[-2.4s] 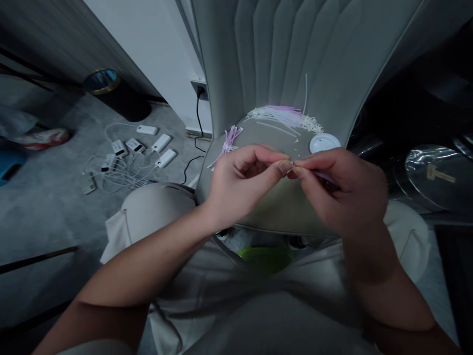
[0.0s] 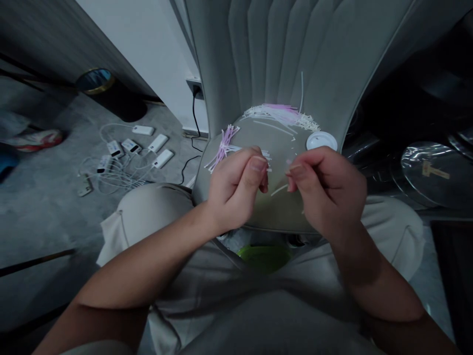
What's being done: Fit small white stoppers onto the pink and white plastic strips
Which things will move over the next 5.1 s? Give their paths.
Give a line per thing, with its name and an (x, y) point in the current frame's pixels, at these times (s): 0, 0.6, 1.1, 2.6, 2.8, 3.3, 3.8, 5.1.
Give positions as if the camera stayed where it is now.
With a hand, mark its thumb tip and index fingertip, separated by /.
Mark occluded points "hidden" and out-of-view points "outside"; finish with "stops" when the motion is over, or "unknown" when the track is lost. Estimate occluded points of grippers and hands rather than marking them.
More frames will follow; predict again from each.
thin pink plastic strip: (289, 173) (276, 170) (274, 170) (286, 186) (287, 187) (288, 189) (290, 191) (290, 186)
left hand: (261, 165)/(265, 188) (258, 164)/(264, 190) (250, 156)/(262, 189) (257, 155)/(260, 189) (258, 158)/(259, 191) (259, 163)/(261, 193) (259, 168)/(266, 195) (249, 163)/(260, 194)
right hand: (286, 167)/(286, 179) (277, 176)/(274, 181) (269, 177)/(269, 179) (267, 182)/(268, 186) (267, 182)/(269, 187) (267, 185)/(269, 189) (266, 189)/(270, 193) (267, 187)/(270, 194)

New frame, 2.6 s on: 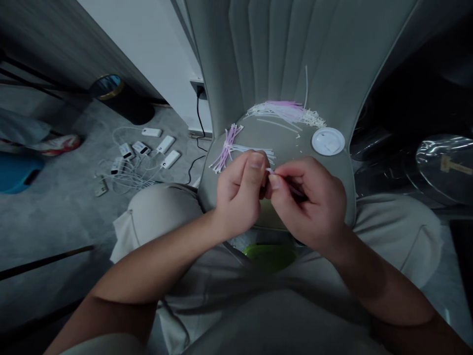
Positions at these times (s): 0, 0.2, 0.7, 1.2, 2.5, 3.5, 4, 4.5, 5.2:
small white stopper: (269, 171) (269, 171) (268, 174) (270, 177) (266, 175) (267, 176) (267, 177) (269, 178) (272, 182)
left hand: (258, 154)/(263, 189) (259, 157)/(262, 191) (260, 162)/(263, 193) (261, 167)/(268, 195) (250, 163)/(263, 195) (253, 166)/(265, 195) (255, 170)/(266, 195) (258, 171)/(267, 194) (263, 176)/(268, 195)
right hand: (269, 182)/(271, 186) (269, 181)/(271, 187) (269, 184)/(271, 190) (268, 189)/(272, 193) (270, 187)/(273, 194) (269, 187)/(270, 193) (270, 188)/(271, 197) (270, 189)/(271, 197) (271, 194)/(272, 202)

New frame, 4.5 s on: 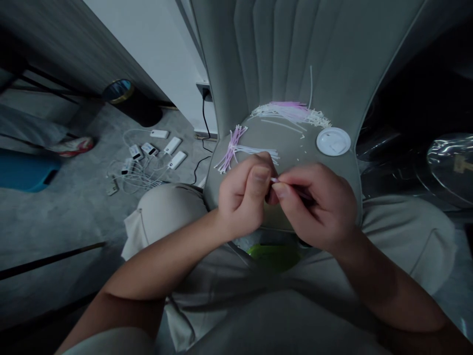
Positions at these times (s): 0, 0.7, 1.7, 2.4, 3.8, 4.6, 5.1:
thin pink plastic strip: (299, 191) (298, 192) (296, 199) (300, 199) (305, 182) (322, 227) (295, 169)
small white stopper: (273, 179) (276, 183) (272, 184) (277, 186) (274, 178) (278, 177) (283, 156)
left hand: (263, 172)/(272, 195) (267, 177)/(272, 196) (261, 182)/(270, 198) (266, 180)/(272, 198) (265, 175)/(267, 191) (283, 186)/(277, 189) (282, 166)/(286, 157)
right hand: (275, 190)/(276, 198) (276, 194)/(276, 203) (273, 197)/(273, 204) (275, 197)/(277, 205) (283, 182)/(281, 190) (277, 185)/(288, 200) (289, 166)/(288, 174)

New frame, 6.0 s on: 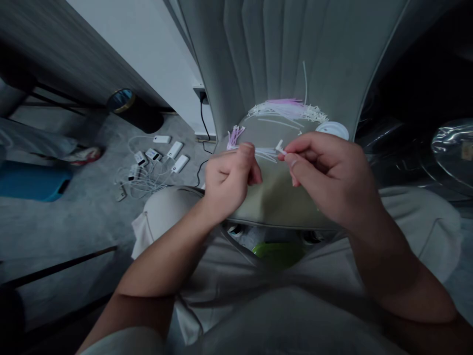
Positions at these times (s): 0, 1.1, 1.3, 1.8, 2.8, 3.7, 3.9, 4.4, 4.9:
thin pink plastic strip: (285, 155) (281, 156) (282, 155) (276, 163) (276, 169) (306, 201) (308, 206) (303, 199) (274, 156)
small white stopper: (279, 147) (275, 149) (276, 149) (269, 157) (269, 166) (274, 155) (276, 160) (272, 155) (269, 152)
left hand: (246, 147)/(261, 183) (245, 139)/(250, 171) (258, 146)/(256, 152) (255, 155)/(260, 173) (258, 161)/(265, 170) (273, 164)/(277, 160) (274, 168)/(281, 162) (271, 160)/(273, 159) (270, 157)/(266, 156)
right hand: (287, 158)/(283, 164) (282, 160)/(278, 166) (282, 158)/(279, 165) (280, 166)/(274, 171) (278, 170)/(279, 179) (278, 159)/(283, 167) (277, 160)/(284, 169) (275, 156)/(280, 159) (276, 157)/(278, 158)

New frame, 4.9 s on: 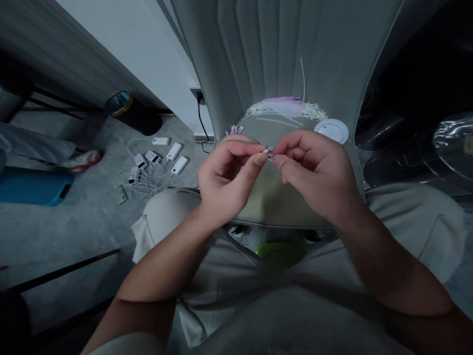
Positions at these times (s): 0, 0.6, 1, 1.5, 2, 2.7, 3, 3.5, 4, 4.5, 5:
thin pink plastic strip: (272, 156) (274, 165) (269, 171) (266, 172) (263, 174) (281, 180) (278, 183) (286, 172) (267, 183) (268, 180) (271, 173)
small white stopper: (267, 152) (269, 165) (265, 171) (262, 171) (259, 174) (257, 176) (258, 171) (259, 164) (246, 181) (245, 177) (249, 170)
left hand: (267, 158)/(264, 156) (262, 172)/(265, 175) (260, 170)/(262, 179) (254, 164)/(258, 184) (249, 162)/(255, 188) (246, 172)/(254, 188) (247, 174)/(253, 187) (206, 136)/(257, 142) (245, 134)/(304, 150) (239, 136)/(302, 148) (233, 132)/(270, 150)
right hand: (273, 157)/(276, 158) (276, 166)/(276, 170) (270, 171)/(276, 177) (267, 173)/(270, 175) (265, 177)/(266, 180) (262, 181)/(263, 183) (259, 184)/(259, 182) (268, 173)/(267, 172) (255, 187)/(254, 187) (253, 181)/(257, 182) (265, 174)/(259, 173)

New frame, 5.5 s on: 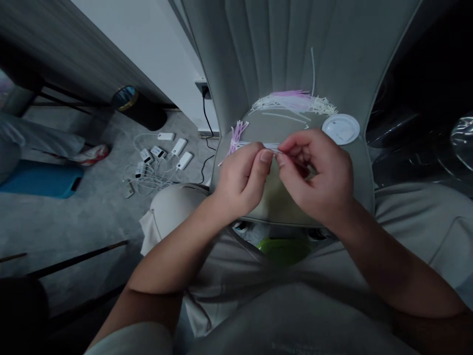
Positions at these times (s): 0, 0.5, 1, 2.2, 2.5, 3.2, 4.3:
thin pink plastic strip: (281, 152) (290, 187) (291, 187) (279, 155) (292, 192) (288, 197) (285, 202)
left hand: (270, 155)/(266, 175) (273, 155)/(281, 149) (274, 155)/(283, 143) (274, 154)/(282, 149) (276, 158)/(280, 145) (274, 165)/(291, 141) (279, 175)/(298, 149)
right hand: (280, 158)/(276, 155) (282, 156)/(280, 165) (280, 153)/(277, 167) (275, 157)/(272, 168) (281, 156)/(285, 178) (276, 155)/(281, 177) (276, 161)/(285, 184)

